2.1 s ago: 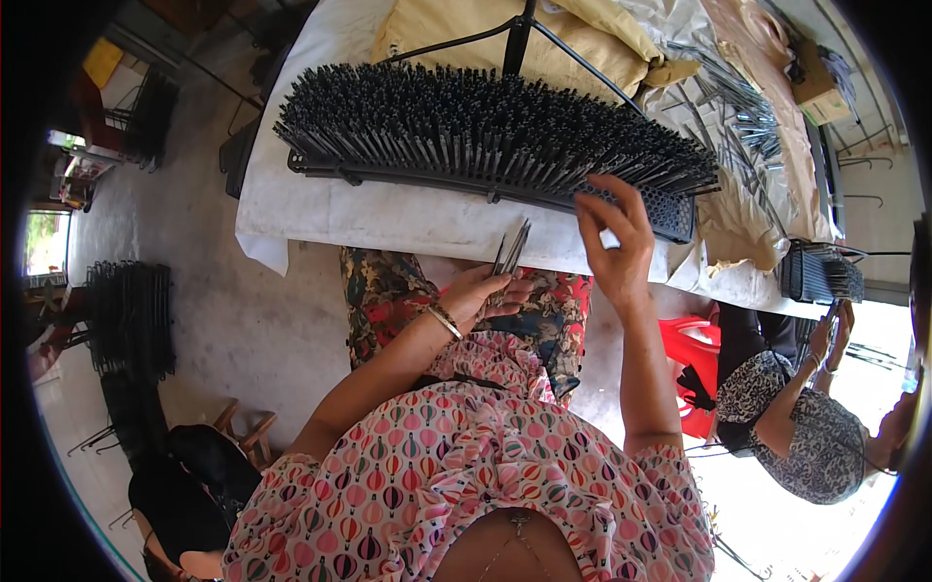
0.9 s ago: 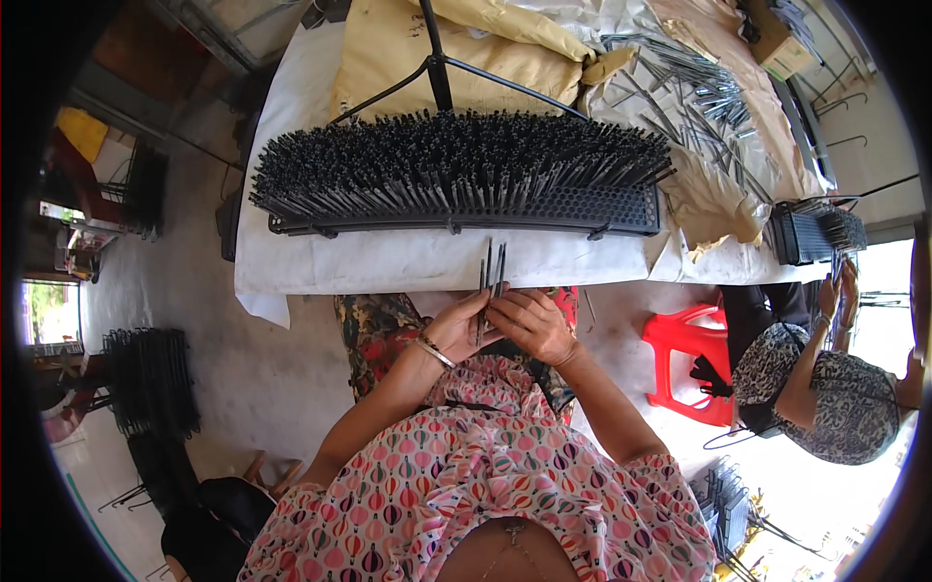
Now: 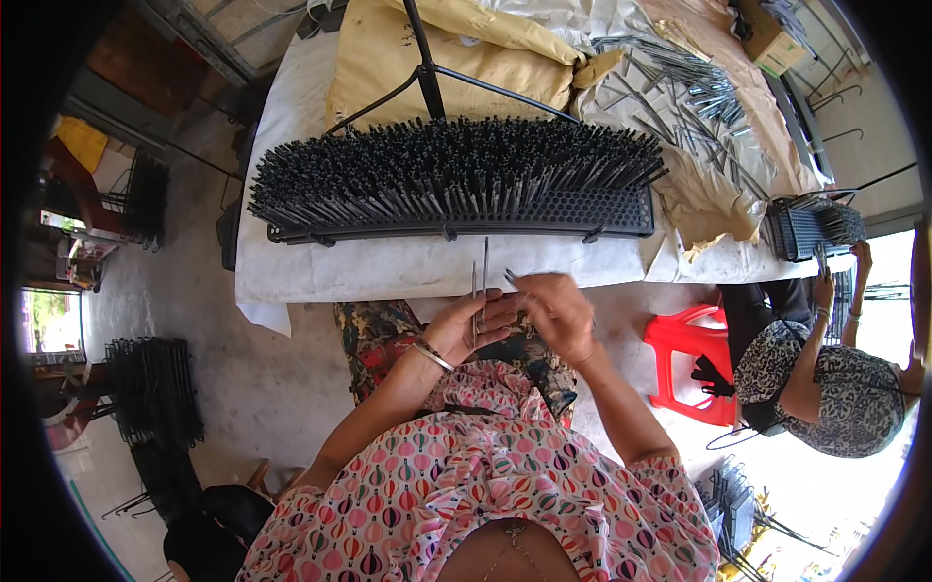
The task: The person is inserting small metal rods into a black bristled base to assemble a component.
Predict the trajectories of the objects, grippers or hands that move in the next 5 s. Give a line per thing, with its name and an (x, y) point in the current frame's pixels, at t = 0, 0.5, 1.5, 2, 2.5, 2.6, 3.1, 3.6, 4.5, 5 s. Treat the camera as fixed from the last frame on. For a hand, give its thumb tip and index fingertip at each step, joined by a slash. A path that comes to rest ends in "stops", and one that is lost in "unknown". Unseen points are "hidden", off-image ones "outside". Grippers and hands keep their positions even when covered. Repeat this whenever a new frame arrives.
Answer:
small bunch of metal rods: (481, 288) (492, 289) (492, 292) (497, 289) (494, 287) (492, 288) (508, 283) (572, 182) (540, 185) hidden
few thin metal rods: (513, 279) (574, 178) (563, 171) hidden hidden hidden hidden hidden hidden hidden
left hand: (483, 294)/(502, 294) (489, 302)/(505, 301) (491, 307)/(507, 307) (500, 302)/(518, 304) (491, 289)/(512, 292) (493, 285)/(515, 286) (502, 286)/(527, 293) (505, 302)/(525, 302) (504, 304)/(522, 302) (649, 127)/(649, 129)
right hand: (528, 300)/(526, 283) (592, 169)/(598, 151) (573, 169)/(577, 147) (573, 234)/(563, 214) (516, 335)/(501, 314) (515, 347)/(498, 326) (523, 334)/(509, 318) (571, 187)/(572, 171) (552, 191)/(548, 174) (561, 310)/(561, 299)

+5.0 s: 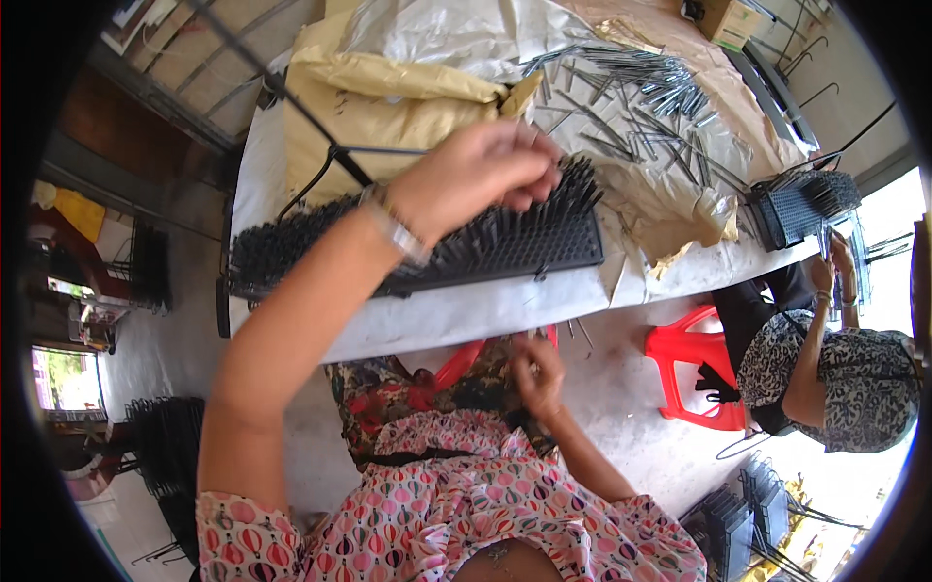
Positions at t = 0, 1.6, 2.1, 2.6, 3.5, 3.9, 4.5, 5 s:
large bundle of metal rods: hidden (607, 58) (614, 62) (610, 60) (607, 79) (606, 91) (611, 38) (589, 222)
left hand: (543, 162)/(552, 161) (614, 83)/(601, 56) (611, 78)/(600, 55) (607, 71)/(591, 60) (621, 76)/(612, 75) (621, 88)/(613, 81) (623, 19)/(626, 25) (607, 192)/(605, 185)

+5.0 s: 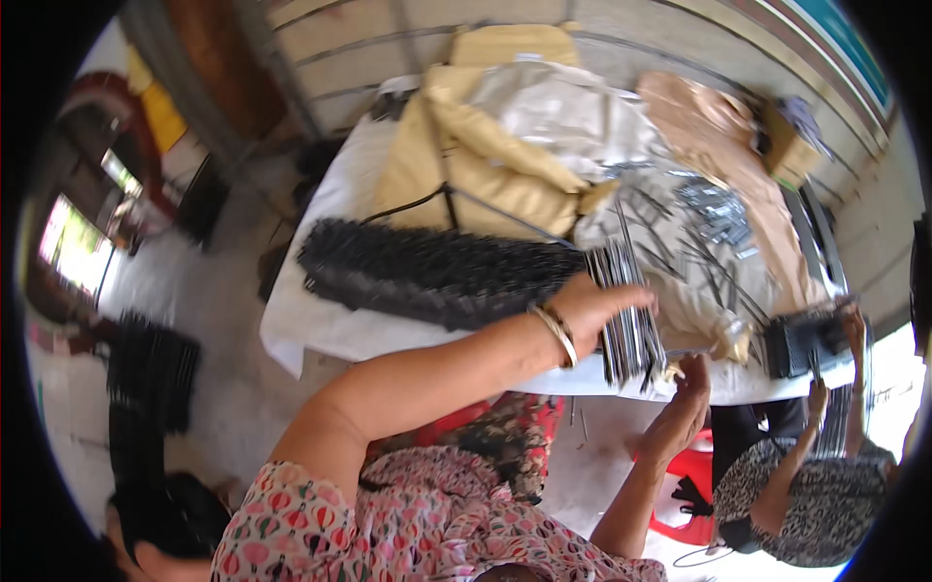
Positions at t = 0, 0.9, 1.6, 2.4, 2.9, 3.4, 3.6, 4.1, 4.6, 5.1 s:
large bundle of metal rods: (625, 313) (454, 376) (425, 380) (438, 393) (445, 400) (444, 395) (429, 388) (423, 389) (419, 399) (442, 416)
few thin metal rods: hidden hidden hidden hidden hidden hidden hidden hidden (450, 391) (474, 383)
left hand: (645, 292)/(645, 287) (451, 363)/(452, 357) (437, 378)/(437, 369) (449, 387)/(448, 381) (457, 395)/(460, 395) (457, 395)/(461, 397) (446, 385)/(451, 385) (437, 387)/(443, 386) (434, 401)/(440, 400) (451, 431)/(460, 421)
right hand: (695, 387)/(686, 359) (478, 386)/(452, 375) (457, 379)/(436, 373) (467, 400)/(448, 396) (465, 414)/(453, 409) (469, 410)/(454, 404) (478, 416)/(466, 413) (457, 411)/(444, 397) (461, 388)/(464, 377) (472, 380)/(471, 384)

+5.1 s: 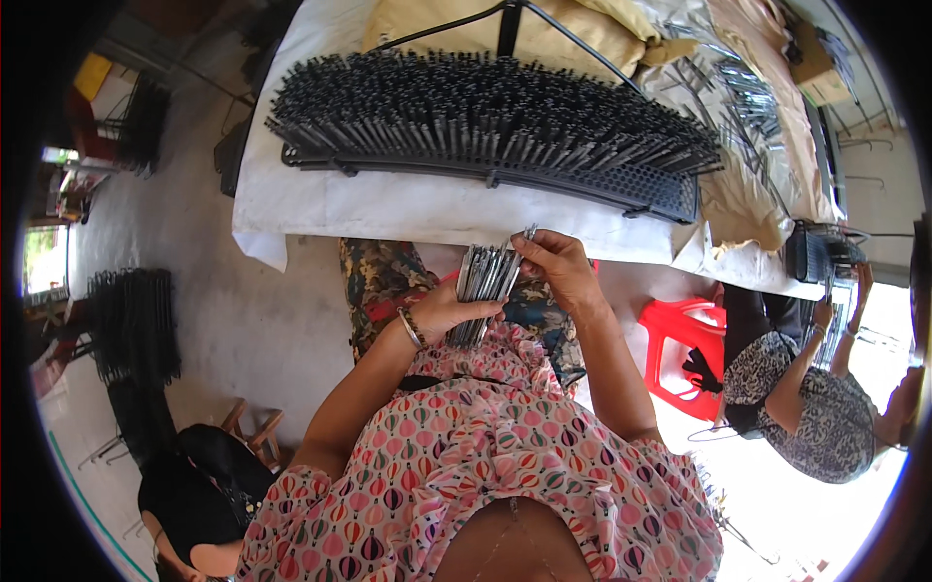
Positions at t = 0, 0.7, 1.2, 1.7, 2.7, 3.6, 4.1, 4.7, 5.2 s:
large bundle of metal rods: (484, 288) (511, 263) (503, 264) (500, 263) (503, 261) (504, 260) (495, 258) (502, 272) (501, 268)
few thin metal rods: (521, 244) (687, 166) (670, 154) (655, 151) hidden hidden hidden hidden hidden
few thin metal rods: hidden hidden hidden hidden hidden hidden (542, 266) (532, 258) (558, 280)
left hand: (498, 307)/(504, 292) (531, 271)/(533, 269) (521, 278)/(524, 270) (517, 278)/(522, 271) (518, 279)/(525, 267) (516, 277)/(521, 268) (514, 278)/(518, 265) (518, 299)/(524, 281) (520, 293)/(521, 281)
right hand: (521, 241)/(516, 245) (701, 156)/(703, 145) (682, 149)/(685, 136) (669, 149)/(676, 132) (539, 264)/(534, 260) (538, 294)/(532, 276) (561, 258)/(558, 251) (538, 245)/(532, 252) (591, 251)/(585, 247)

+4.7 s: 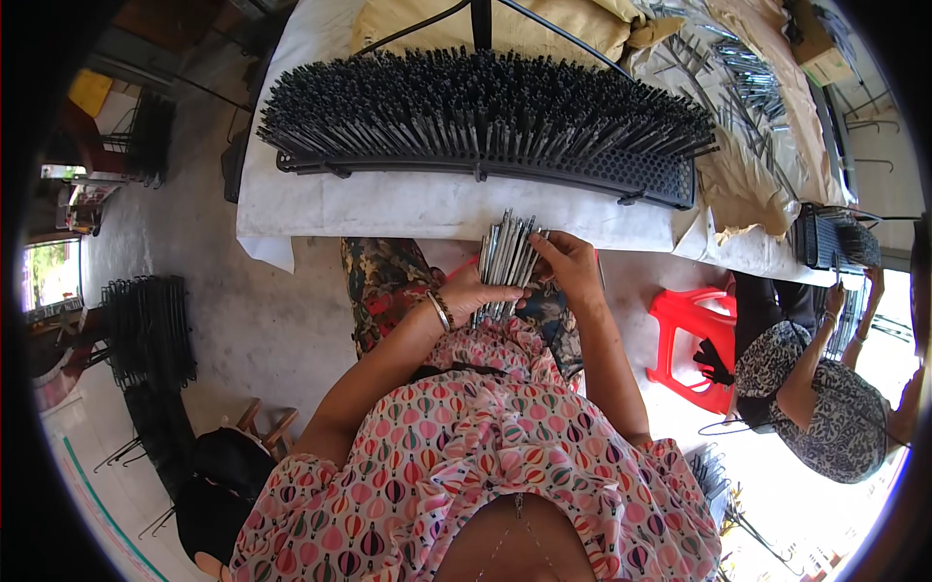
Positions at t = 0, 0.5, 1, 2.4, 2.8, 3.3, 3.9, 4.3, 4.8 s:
few thin metal rods: (533, 250) (558, 271) (682, 146) (676, 130) hidden hidden hidden hidden hidden
thin metal rod: hidden hidden hidden hidden (536, 253) (554, 260) (709, 146) (700, 147) hidden
left hand: (520, 291)/(526, 274) (522, 285)/(523, 274) (521, 272)/(528, 259) (526, 276)/(534, 266) (526, 279)/(533, 267) (525, 276)/(528, 268) (525, 272)/(531, 265) stops
right hand: (538, 237)/(533, 244) (591, 241)/(585, 238) (701, 142)/(709, 129) (684, 137)/(687, 121) (556, 241)/(552, 239) (567, 236)/(570, 227) (707, 145)/(735, 131) (706, 154)/(712, 140) (537, 312)/(521, 295)

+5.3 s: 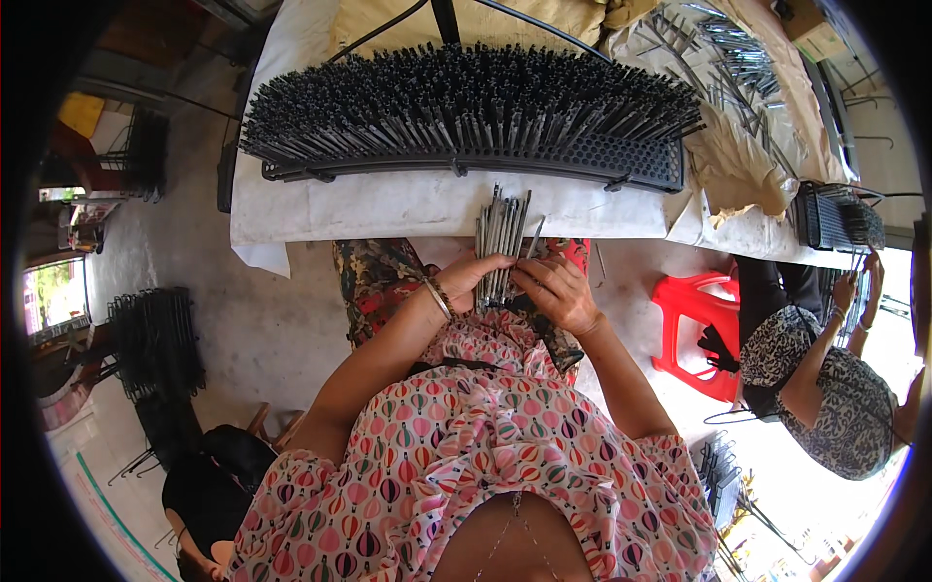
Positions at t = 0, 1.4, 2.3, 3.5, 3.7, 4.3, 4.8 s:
few thin metal rods: hidden (519, 227) (564, 220) (722, 119) (717, 118) (700, 112) (698, 114)
right hand: (535, 294)/(521, 273) (533, 287)/(515, 262) (590, 240)/(595, 221) (717, 118)/(730, 118) (711, 117)/(725, 116) (696, 117)/(712, 98) (708, 125)/(713, 112)

